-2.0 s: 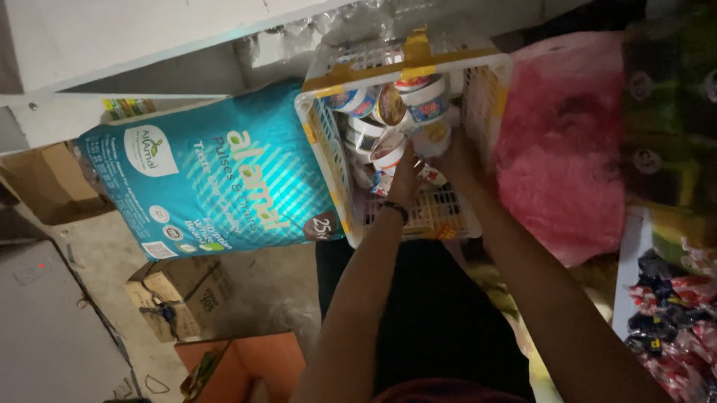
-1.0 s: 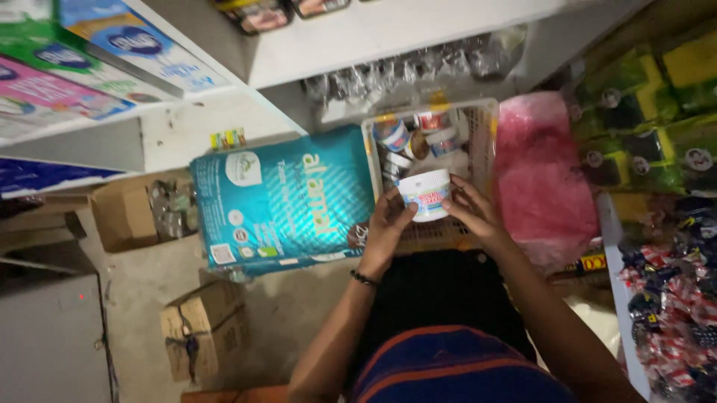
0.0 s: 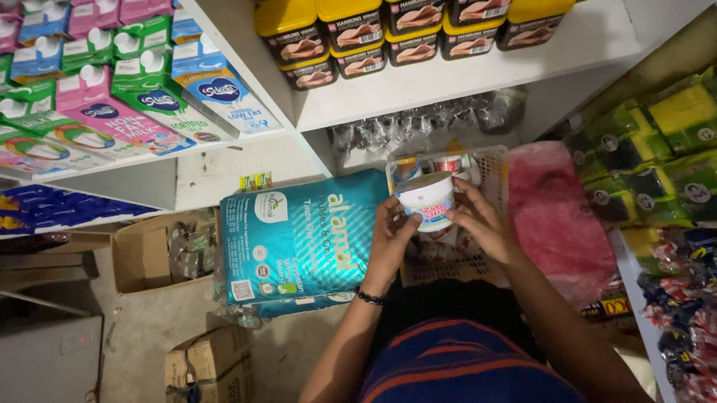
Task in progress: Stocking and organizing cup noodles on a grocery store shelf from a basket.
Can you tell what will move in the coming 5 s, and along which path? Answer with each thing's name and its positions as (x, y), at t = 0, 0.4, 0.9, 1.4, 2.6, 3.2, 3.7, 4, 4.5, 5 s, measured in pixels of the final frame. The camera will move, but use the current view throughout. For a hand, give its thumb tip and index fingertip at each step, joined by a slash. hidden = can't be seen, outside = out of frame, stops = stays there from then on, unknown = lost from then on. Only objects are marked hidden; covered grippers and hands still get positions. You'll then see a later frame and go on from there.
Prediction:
pale blue noodle cup: (428, 203) (433, 205) (439, 211) (444, 221) outside outside hidden hidden hidden hidden
left hand: (418, 218)/(402, 196) (425, 221)/(395, 175) (428, 248)/(422, 203) (433, 259)/(426, 203) outside outside outside outside unknown
right hand: (449, 213)/(451, 181) (451, 232)/(463, 163) (450, 253)/(460, 195) (455, 263)/(461, 189) outside outside unknown

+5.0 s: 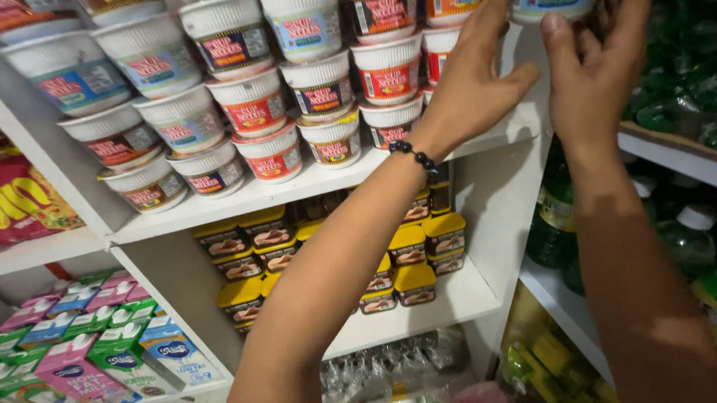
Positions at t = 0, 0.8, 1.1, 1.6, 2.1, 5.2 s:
pale blue noodle cup: (551, 9) outside outside outside outside hidden
left hand: (528, 67)/outside outside outside outside outside unknown
right hand: (551, 34)/outside outside outside outside outside outside

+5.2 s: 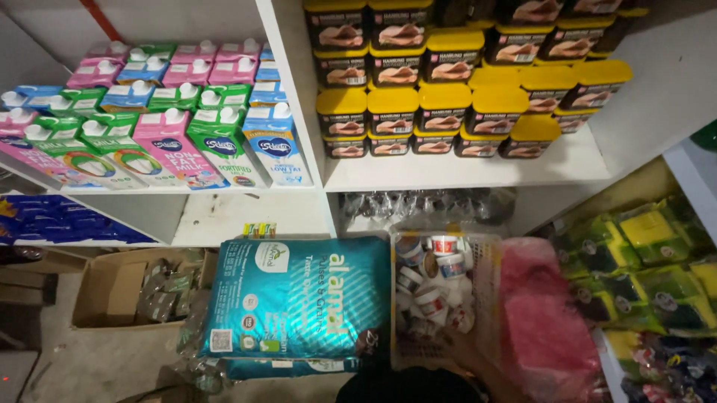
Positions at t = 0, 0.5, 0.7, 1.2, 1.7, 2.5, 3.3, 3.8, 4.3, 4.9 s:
red noodle cup: (430, 300) (430, 300) (430, 300) (430, 300) (430, 300) (430, 292) (440, 295) (432, 298) (411, 233) outside
right hand: (438, 334)/(438, 330) (447, 352)/(442, 335) (458, 357)/(454, 346) (451, 325)/(454, 329) (452, 313)/(452, 307) (430, 308)/(440, 284) (462, 300)/(453, 292) (456, 310)/(457, 293) (435, 270)/(449, 235) (465, 34)/outside

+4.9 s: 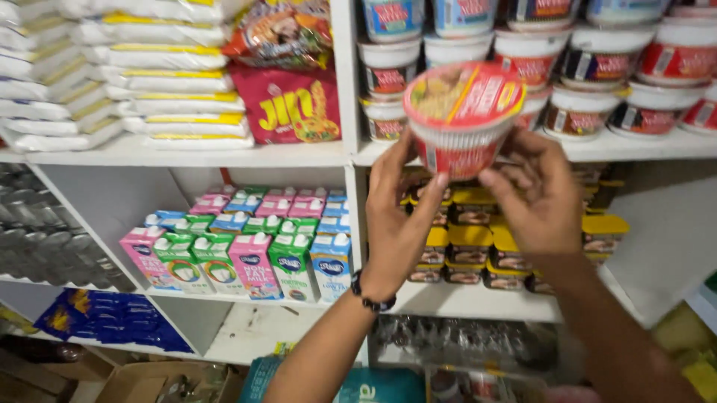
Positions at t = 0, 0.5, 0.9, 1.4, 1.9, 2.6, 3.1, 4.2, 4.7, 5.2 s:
red noodle cup: (463, 121) outside outside outside outside outside outside hidden hidden hidden
left hand: (443, 180)/(409, 129) (427, 55)/outside outside outside outside outside outside (427, 308)/(424, 277) outside outside
right hand: (487, 179)/(513, 138) (470, 59)/outside outside outside outside outside outside (514, 309)/(512, 304) (543, 393)/(545, 393) outside

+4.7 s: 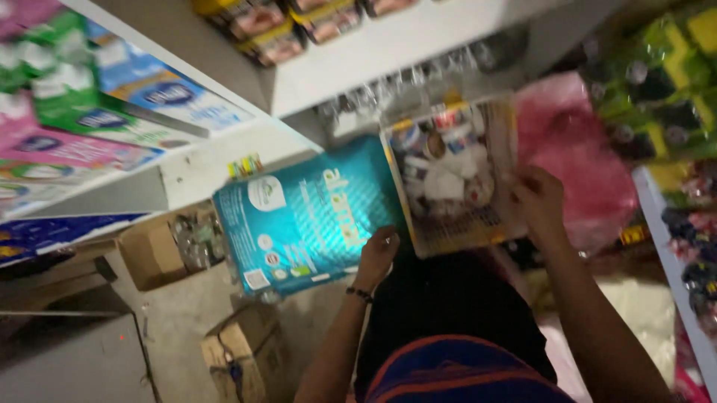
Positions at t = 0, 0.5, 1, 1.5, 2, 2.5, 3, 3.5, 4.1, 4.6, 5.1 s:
bright blue noodle cup: (407, 138) (407, 138) (407, 138) (407, 138) (410, 139) (424, 167) (446, 233) hidden hidden hidden hidden
left hand: (398, 239)/(392, 226) (424, 234)/(420, 228) (426, 204)/(422, 197) (419, 178)/(418, 168) (419, 159)/(407, 146) (432, 197)/(423, 188) (438, 243)/(414, 220) (430, 279)/(365, 206) unknown
right hand: (510, 179)/(512, 176) (473, 190)/(474, 195) (467, 174)/(464, 171) (439, 154)/(435, 144) (428, 146)/(425, 124) (444, 181)/(449, 162) (463, 240)/(466, 209) (506, 254)/(540, 176) unknown

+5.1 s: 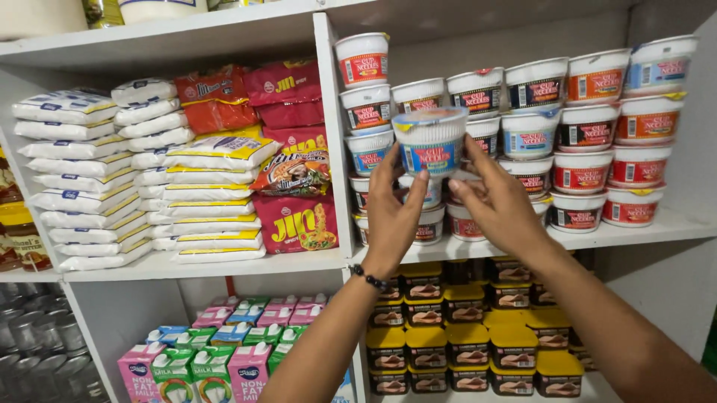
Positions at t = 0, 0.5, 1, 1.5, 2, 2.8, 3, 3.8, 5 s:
bright blue noodle cup: (431, 141) (428, 75) (422, 46) (414, 37) (417, 51) (416, 49) (415, 50) (415, 50) hidden
left hand: (425, 174)/(396, 144) (423, 109)/(393, 76) (418, 82)/(388, 52) (410, 71)/(383, 45) (417, 92)/(385, 53) (411, 95)/(390, 60) (412, 99)/(390, 64) (419, 102)/(389, 64) outside
right hand: (453, 184)/(468, 135) (453, 117)/(465, 65) (448, 88)/(460, 34) (437, 83)/(448, 26) (431, 85)/(447, 36) (431, 88)/(441, 45) (432, 90)/(440, 48) (433, 97)/(439, 51) outside

